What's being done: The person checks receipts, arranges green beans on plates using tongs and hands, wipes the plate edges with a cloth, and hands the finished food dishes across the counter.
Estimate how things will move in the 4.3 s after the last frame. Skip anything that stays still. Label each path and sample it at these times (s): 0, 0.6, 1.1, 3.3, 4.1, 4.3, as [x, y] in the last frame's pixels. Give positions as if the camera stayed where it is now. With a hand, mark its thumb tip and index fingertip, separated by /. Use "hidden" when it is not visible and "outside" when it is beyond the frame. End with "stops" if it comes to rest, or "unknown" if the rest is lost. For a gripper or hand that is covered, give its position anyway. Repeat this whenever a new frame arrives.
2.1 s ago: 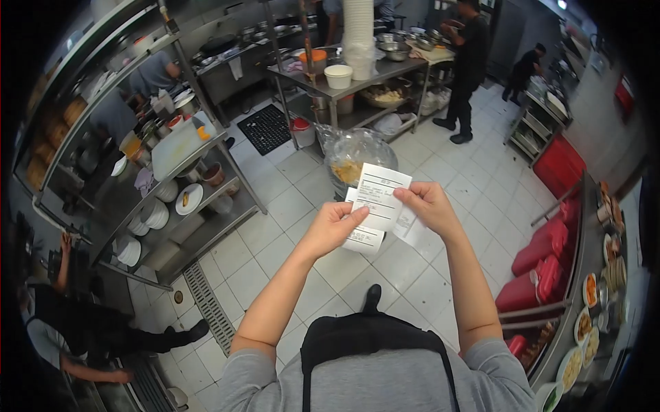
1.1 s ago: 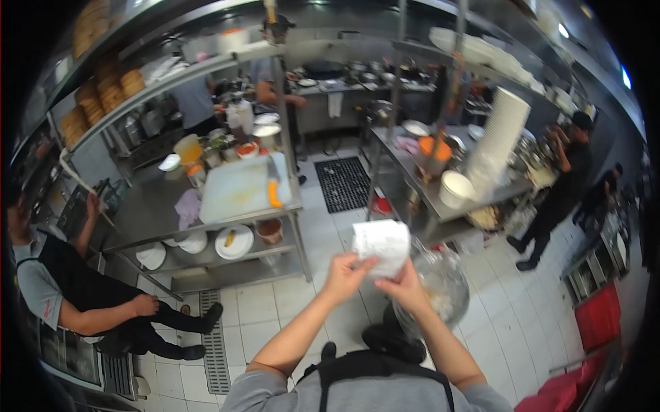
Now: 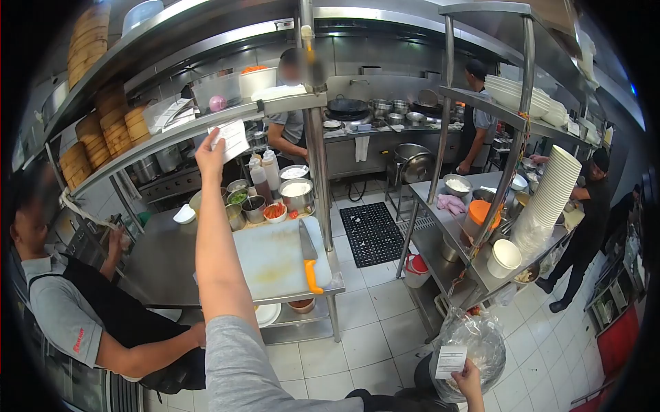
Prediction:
white paper receipt: [451, 362] [494, 381] [581, 404] hidden hidden hidden
left hand: [224, 140]/[219, 130] [405, 299]/[401, 289] [585, 394]/[586, 380] unknown
right hand: [452, 376]/[456, 361] [494, 394]/[507, 376] unknown

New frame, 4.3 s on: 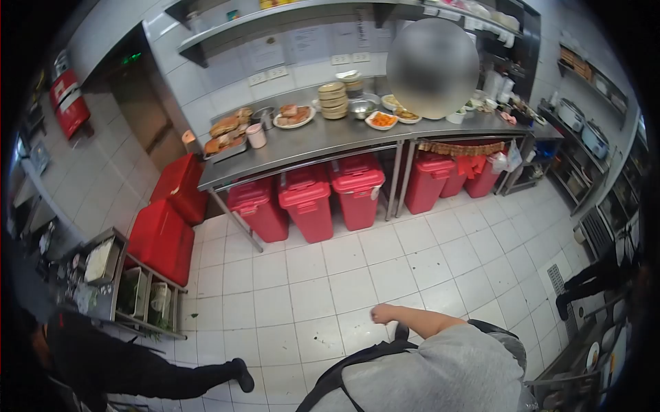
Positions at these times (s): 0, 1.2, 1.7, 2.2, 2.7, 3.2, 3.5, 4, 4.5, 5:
white square plate of green beans: hidden [466, 104] [466, 104] [466, 104] [466, 104] [466, 104] [466, 104] [476, 106] [492, 116] [495, 114]
white square plate of fried rice: hidden [455, 106] [455, 106] [455, 106] [455, 106] [455, 106] [455, 106] [460, 107] [471, 107] [471, 107]
left hand: [226, 406]/[214, 403] [410, 237]/[407, 240] [456, 172]/[455, 173] [487, 151]/[484, 155] [500, 115]/[497, 118] [473, 116]/[468, 117] [461, 112]/[459, 114] [465, 114]/[461, 113] [481, 114]/[477, 115] [491, 116]/[490, 119]
right hand: [373, 321]/[372, 319] [497, 231]/[497, 232] [516, 247]/[516, 250] [521, 163]/[521, 164] [513, 128]/[511, 129] [499, 117]/[496, 118] [487, 114]/[484, 115] [483, 108]/[478, 108] [500, 110]/[497, 111] [499, 106]/[498, 104]

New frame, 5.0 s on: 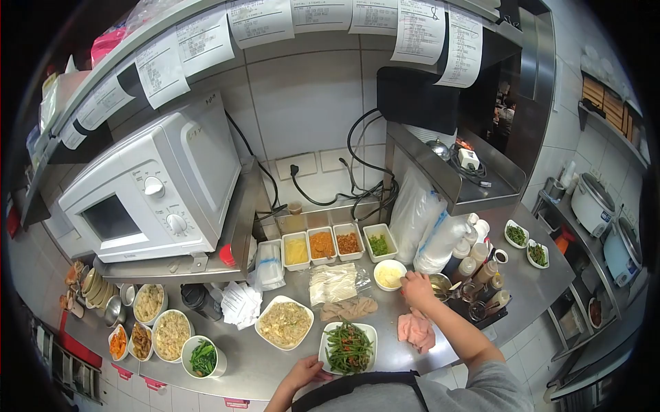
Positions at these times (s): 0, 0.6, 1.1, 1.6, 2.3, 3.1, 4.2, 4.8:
white square plate of green beans: [349, 348] [346, 346] [350, 336] stops
white plastic spoon: [402, 280] [404, 282] [383, 299] [364, 314] [379, 296] [407, 282] stops
small metal tongs: hidden hidden hidden hidden hidden [436, 287] [357, 336] [370, 331]
left hand: [322, 362]/[328, 359] [329, 364]/[333, 356] [336, 360]/[335, 349] [336, 358]/[335, 348] [329, 351]/[321, 335] [346, 361]/[339, 355] [337, 360]/[329, 356] [355, 361]/[350, 359]
right hand: [405, 291]/[405, 284] [413, 284]/[410, 279] [397, 308]/[391, 300] [373, 320]/[369, 316] [393, 303]/[388, 299] [437, 295]/[442, 290] [370, 346]/[363, 340] [389, 333]/[383, 327]

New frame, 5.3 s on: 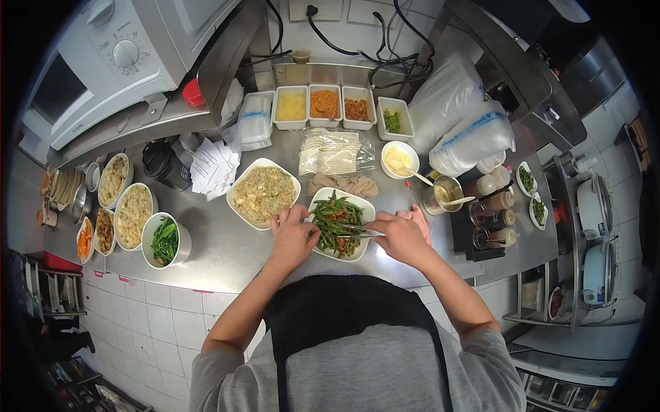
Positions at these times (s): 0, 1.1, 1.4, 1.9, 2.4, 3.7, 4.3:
white square plate of green beans: [340, 225] [330, 232] [320, 240] [333, 245] [333, 245] [333, 245] [321, 238]
thin red-tipped pen: [411, 193] [413, 198] [394, 210] [374, 251] [362, 222] hidden hidden
brown cloth: [342, 185] [342, 185] [342, 185] [347, 186] [331, 161] [397, 236] [390, 244]
pink cloth: [417, 222] [417, 222] [417, 222] [407, 227] [379, 207] [435, 247] [442, 238]
left hand: [317, 234]/[315, 231] [294, 244]/[297, 230] [286, 252]/[289, 238] [336, 212]/[344, 198] [340, 149]/[337, 148] [416, 217]/[427, 204] [287, 241]/[292, 252]
right hand: [379, 237]/[374, 226] [416, 227]/[422, 221] [413, 228]/[419, 222] [400, 240]/[395, 228] [372, 214]/[366, 201] [424, 234]/[436, 210] [392, 196]/[397, 194]

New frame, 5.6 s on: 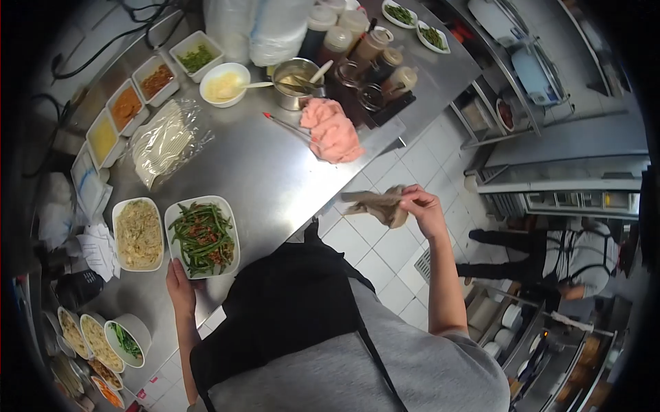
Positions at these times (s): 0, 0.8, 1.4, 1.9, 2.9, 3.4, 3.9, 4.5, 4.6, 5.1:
white square plate of green beans: [202, 238] [214, 240] [206, 237] [198, 236] [201, 271] stops
brown cloth: [379, 206] [232, 208] [190, 208] [159, 185] [145, 214] [167, 223] [177, 201] [147, 182] [204, 207] [127, 246]
clear plastic bag of white packets: [166, 139] [166, 139] [166, 139] [166, 139] [166, 139] [169, 145] [165, 123] [160, 125] [157, 126] [150, 139]
left hand: [174, 259]/[186, 262] [179, 259]/[190, 263] [176, 265]/[187, 267] [173, 268]/[182, 267] [182, 308]/[190, 301] [171, 199]/[144, 176] [144, 161]/[133, 126] [140, 155]/[142, 140] [140, 157]/[143, 140] [125, 251]/[126, 237]
right hand: [400, 204]/[401, 201] [221, 188]/[223, 186] [184, 175]/[185, 171] [179, 159]/[167, 167] [183, 165]/[167, 178] [218, 177]/[199, 186] [234, 183]/[209, 189] [214, 173]/[195, 186] [262, 200]/[254, 213] [241, 177]/[216, 181]

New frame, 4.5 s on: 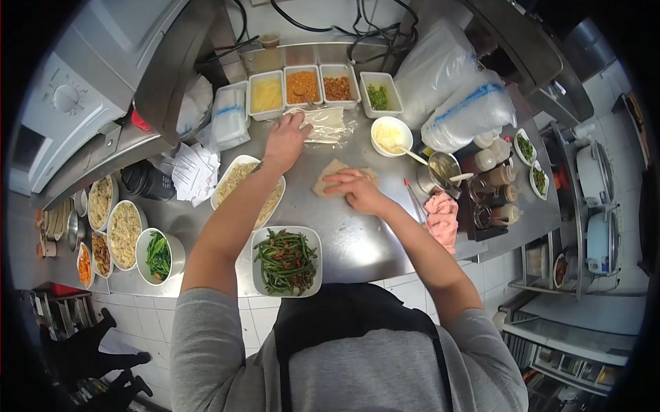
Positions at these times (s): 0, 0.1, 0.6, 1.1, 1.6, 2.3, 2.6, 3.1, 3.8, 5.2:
white square plate of green beans: [287, 262] [287, 262] [287, 262] [286, 262] [324, 250] [332, 241] [330, 240] [334, 240] [334, 236] [335, 225]
brown cloth: [339, 180] [362, 228] [331, 233] [331, 263] [383, 289] [356, 294] [356, 294] [356, 294] [348, 279] [358, 266]
left hand: [299, 138]/[308, 128] [298, 140]/[309, 128] [256, 204]/[262, 193] [253, 284]/[255, 265] [293, 270]/[293, 247] [300, 236]/[300, 234] [299, 236]/[300, 233] [301, 240]/[302, 238] [303, 212]/[305, 211] [315, 195]/[317, 192]
right hand: [348, 198]/[328, 197] [370, 243]/[360, 248] [380, 220]/[362, 210] [341, 245]/[325, 251] [385, 241]/[385, 235] [319, 209]/[321, 207] [332, 213]/[335, 213] [363, 233]/[363, 231] [380, 212]/[373, 205] [380, 230]/[368, 220]

